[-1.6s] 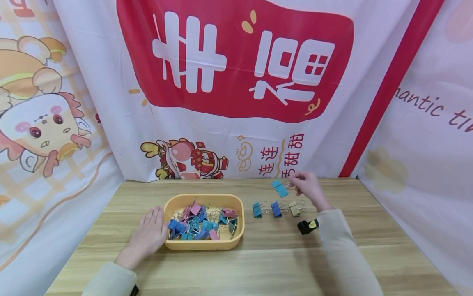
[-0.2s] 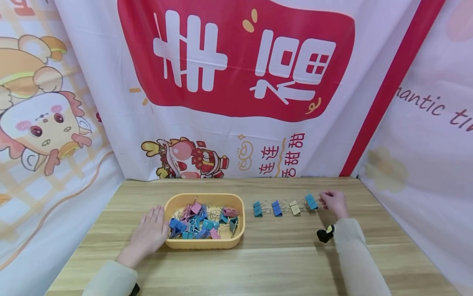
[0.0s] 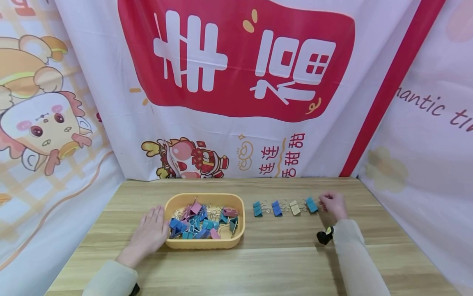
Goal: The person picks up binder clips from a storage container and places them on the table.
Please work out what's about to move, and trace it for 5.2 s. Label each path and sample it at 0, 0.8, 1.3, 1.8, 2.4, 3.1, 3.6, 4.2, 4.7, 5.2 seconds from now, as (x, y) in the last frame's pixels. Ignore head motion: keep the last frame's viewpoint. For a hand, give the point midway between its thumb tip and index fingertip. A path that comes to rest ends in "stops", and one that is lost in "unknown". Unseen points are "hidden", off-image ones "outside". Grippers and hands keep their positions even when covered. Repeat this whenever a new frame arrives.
pink binder clip: (215, 234) (215, 234) (215, 234) (215, 234) (215, 234) (215, 234) (215, 234) (214, 234) (217, 231) (226, 217)
right hand: (316, 197) (316, 199) (314, 186) (291, 175) (254, 182) (225, 203) (214, 222) (213, 230) (215, 224) (226, 209)

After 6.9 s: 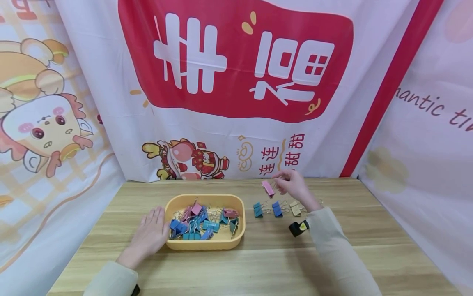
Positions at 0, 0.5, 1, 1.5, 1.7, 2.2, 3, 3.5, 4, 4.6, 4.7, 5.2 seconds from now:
pink binder clip: (268, 188) (288, 183) (306, 185) (320, 192) (325, 195) (329, 205) stops
right hand: (270, 180) (291, 175) (311, 177) (326, 185) (330, 188) (334, 199) (338, 206) (338, 206) (341, 196) (325, 175) (319, 172) (286, 168)

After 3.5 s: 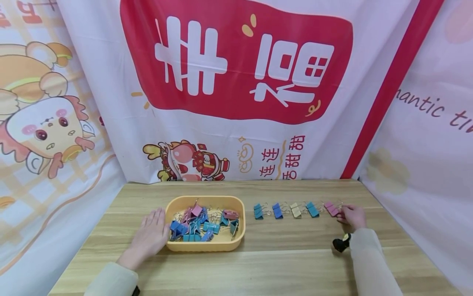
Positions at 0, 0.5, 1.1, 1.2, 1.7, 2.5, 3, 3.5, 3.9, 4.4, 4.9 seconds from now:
right hand: (338, 207) (342, 197) (326, 176) (319, 173) (286, 169) (241, 188) (221, 206) (210, 220) (206, 228) (206, 234) (207, 233)

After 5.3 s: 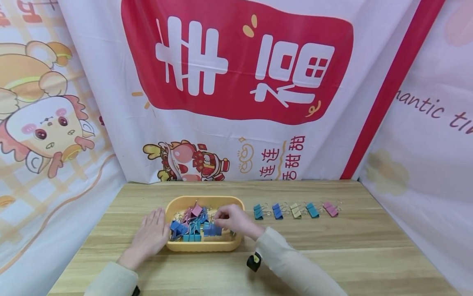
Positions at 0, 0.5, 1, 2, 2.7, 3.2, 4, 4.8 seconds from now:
blue binder clip: (213, 230) (227, 214) (247, 198) (285, 183) (317, 182) (336, 188) (350, 203) (346, 211)
right hand: (211, 222) (227, 204) (250, 187) (290, 173) (320, 173) (339, 179) (350, 198) (349, 207)

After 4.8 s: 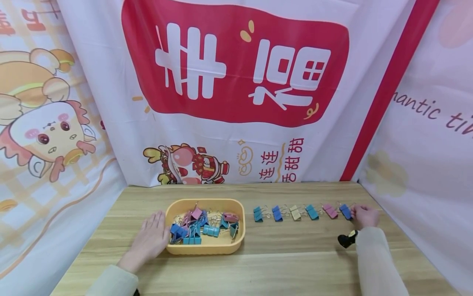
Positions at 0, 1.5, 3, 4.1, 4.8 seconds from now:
right hand: (349, 209) (334, 172) (241, 181) (213, 211) (209, 218)

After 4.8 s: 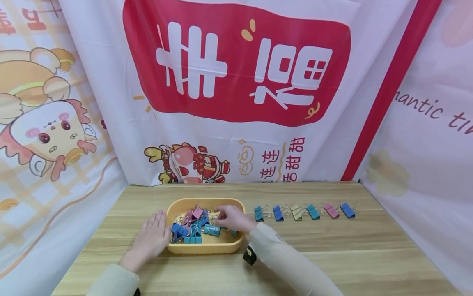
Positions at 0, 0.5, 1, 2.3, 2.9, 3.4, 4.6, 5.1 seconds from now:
teal binder clip: (212, 230) (212, 231) (213, 239) (227, 219) (247, 216) (258, 225) (261, 231) (261, 231)
right hand: (210, 218) (208, 221) (212, 226) (233, 207) (252, 207) (263, 217) (263, 220) (267, 213)

